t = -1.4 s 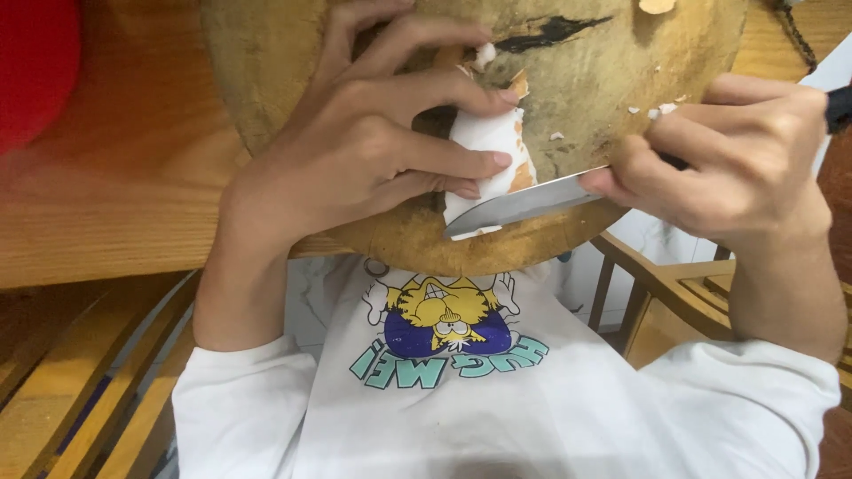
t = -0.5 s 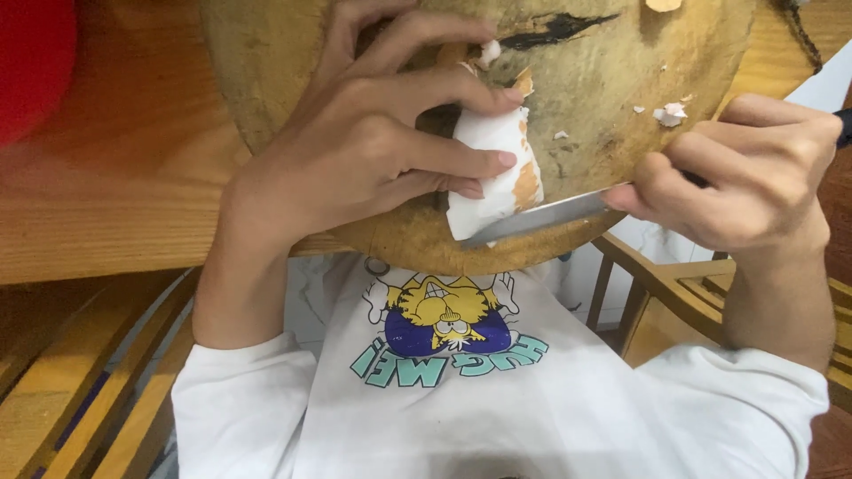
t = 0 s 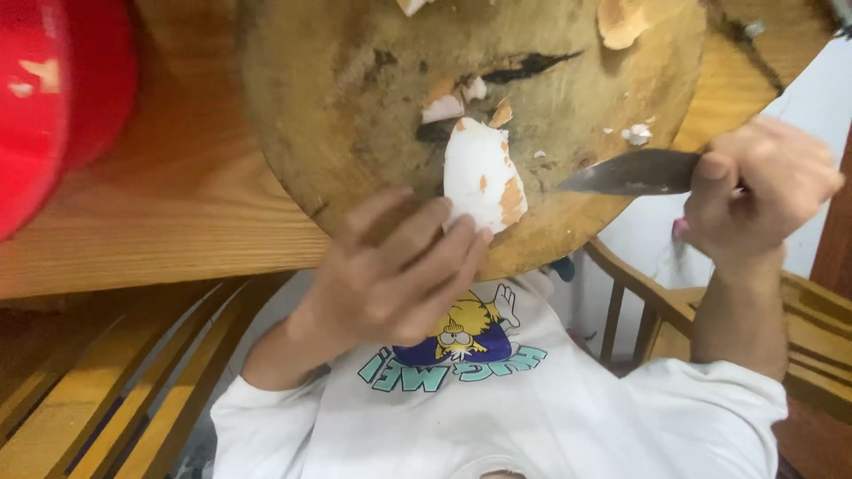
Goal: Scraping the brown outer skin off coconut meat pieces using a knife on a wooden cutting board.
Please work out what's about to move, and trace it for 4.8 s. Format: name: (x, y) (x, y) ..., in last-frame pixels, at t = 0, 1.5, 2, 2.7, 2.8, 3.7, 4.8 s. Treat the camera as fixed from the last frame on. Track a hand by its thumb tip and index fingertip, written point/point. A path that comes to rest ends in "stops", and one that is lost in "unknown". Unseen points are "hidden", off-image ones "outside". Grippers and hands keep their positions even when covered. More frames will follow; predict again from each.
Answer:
kitchen knife with black handle: (682, 172) (660, 198) (659, 184) (634, 236) (631, 237) (618, 249) (582, 269)
large white coconut meat piece with brown skin patches: (482, 176) (481, 201) (486, 194) (497, 227) (498, 227) (498, 239) (502, 245)
left hand: (483, 234)/(482, 240) (421, 114)/(441, 110) (498, 249)/(476, 175) (494, 280)/(517, 217) (498, 252)/(519, 216) (494, 252)/(525, 234) (503, 246)/(538, 232)
right hand: (715, 160)/(712, 175) (692, 184)/(685, 205) (691, 165)/(689, 197) (646, 226)/(669, 240) (646, 226)/(670, 241) (634, 239)/(657, 258) (607, 256)/(612, 282)

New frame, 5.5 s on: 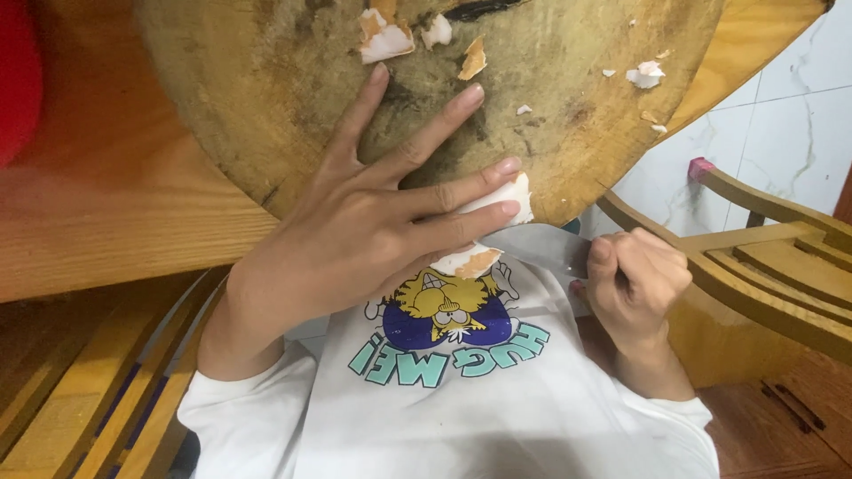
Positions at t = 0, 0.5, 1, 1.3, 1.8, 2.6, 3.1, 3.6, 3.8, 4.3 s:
kitchen knife with black handle: (572, 253) (568, 260) (568, 266) (565, 267) (560, 269) (558, 269) (563, 284) stops
left hand: (478, 222)/(517, 208) (476, 224)/(498, 210) stops
right hand: (603, 242)/(602, 267) (599, 250)/(607, 288) (596, 262)/(605, 303) (591, 262)/(605, 308) (585, 264)/(593, 301) (584, 265)/(590, 300) (591, 283)/(587, 310) (588, 284)/(595, 323) (585, 281)/(593, 316) (587, 286)/(588, 318)

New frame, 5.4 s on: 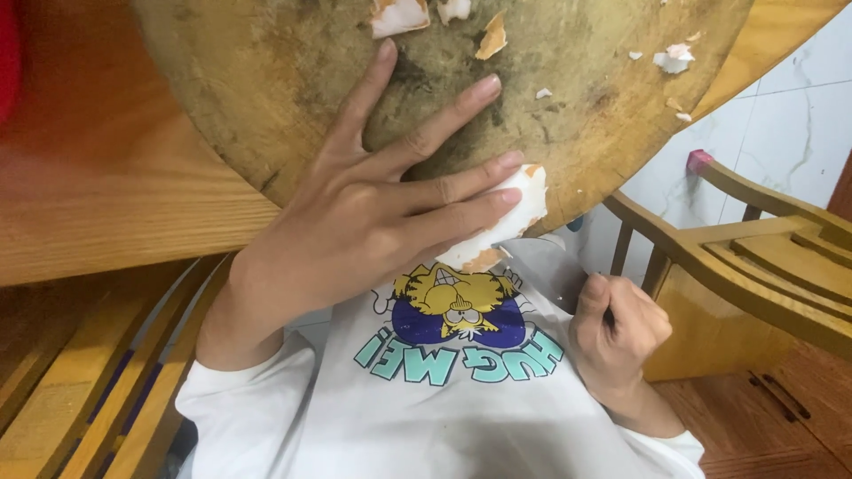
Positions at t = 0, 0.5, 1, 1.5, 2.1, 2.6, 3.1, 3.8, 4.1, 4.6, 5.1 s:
large white coconut meat piece with brown skin patches: (494, 218) (494, 217) (493, 216) (491, 217) (489, 219) (487, 220) (485, 222) (481, 222) stops
left hand: (491, 204)/(515, 199) (489, 201)/(513, 197) (487, 202)/(514, 197) (489, 200)/(507, 200) (487, 203)/(503, 203) stops
right hand: (593, 285)/(592, 316) (591, 281)/(588, 311) (592, 276)/(589, 308) (591, 281)/(586, 305) (592, 278)/(589, 302) (599, 279)/(595, 299) (597, 275)/(590, 293) stops

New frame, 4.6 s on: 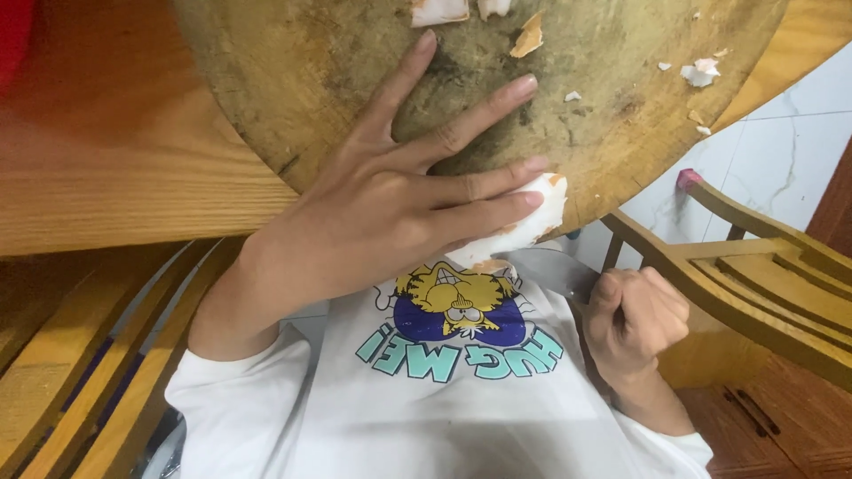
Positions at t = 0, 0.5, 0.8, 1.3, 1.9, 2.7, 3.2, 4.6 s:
right hand: (611, 279)/(603, 297) (608, 274)/(599, 292) (608, 274)/(601, 298) (605, 275)/(596, 296) (599, 280)/(592, 297) (603, 289)/(591, 310) (602, 294)/(593, 311) (596, 295)/(588, 313)

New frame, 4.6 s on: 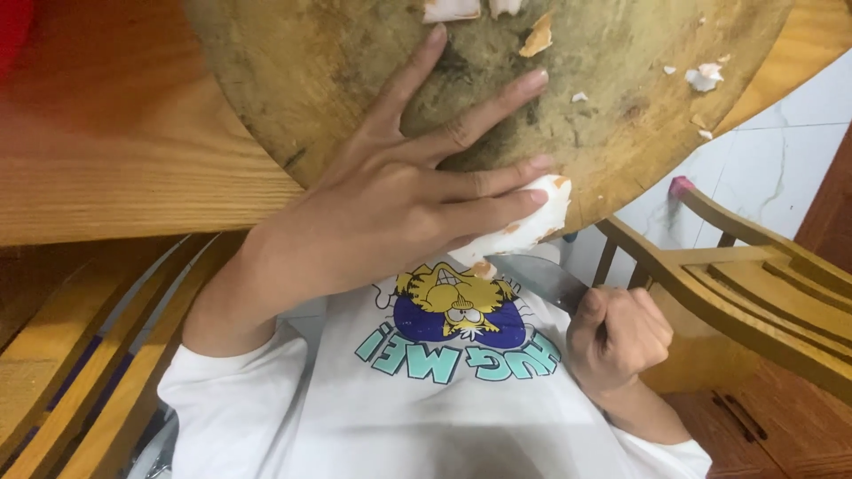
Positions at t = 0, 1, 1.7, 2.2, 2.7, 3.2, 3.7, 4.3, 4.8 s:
kitchen knife with black handle: (570, 293) (607, 263) (588, 272) (570, 284) (565, 288) (563, 282) (558, 286) stops
large white coconut meat piece with brown skin patches: (514, 221) (522, 229) (515, 209) (523, 202) (519, 201) (520, 200) (524, 200) stops
left hand: (516, 195)/(536, 199) (526, 194)/(537, 197) (530, 257)/(514, 189) (510, 241)/(507, 186) (505, 249)/(499, 189) (500, 245)/(499, 185) (490, 272)/(503, 190) (502, 210)/(517, 170) (496, 211)/(510, 169)
right hand: (598, 296)/(589, 314) (628, 278)/(622, 276) (586, 279)/(597, 286) (573, 293)/(584, 285) (567, 298)/(581, 291) (565, 290)/(568, 286) (558, 297)/(570, 297) (559, 298)/(567, 298) (559, 303)/(566, 305)

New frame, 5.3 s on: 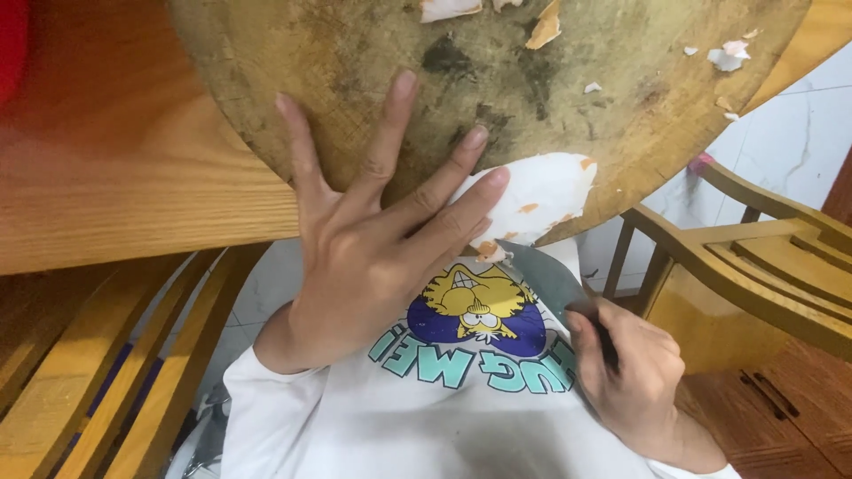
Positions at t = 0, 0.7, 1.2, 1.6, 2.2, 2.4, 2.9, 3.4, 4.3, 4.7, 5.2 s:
kitchen knife with black handle: (574, 299) (574, 300) (574, 300) (573, 297) (573, 301) (571, 300) (573, 297) (569, 296) (563, 295) (560, 296) (595, 306)
left hand: (505, 204)/(510, 172) (503, 203)/(508, 170) (503, 208)/(506, 168) (503, 206)/(506, 169) (505, 209)/(501, 169) (505, 212)/(504, 169) (499, 206)/(502, 169) (499, 204)/(501, 169) (502, 214)/(497, 167) (495, 209)/(493, 167) (512, 199)/(503, 167)
right hand: (571, 319)/(586, 314) (574, 318)/(592, 313) (575, 317)/(592, 312) (573, 316)/(589, 311) (572, 318)/(586, 312) (570, 317)/(584, 313) (572, 315)/(588, 309) (570, 313)/(583, 308) (562, 312)/(577, 311) (559, 311)/(572, 307) (605, 309)/(605, 313)

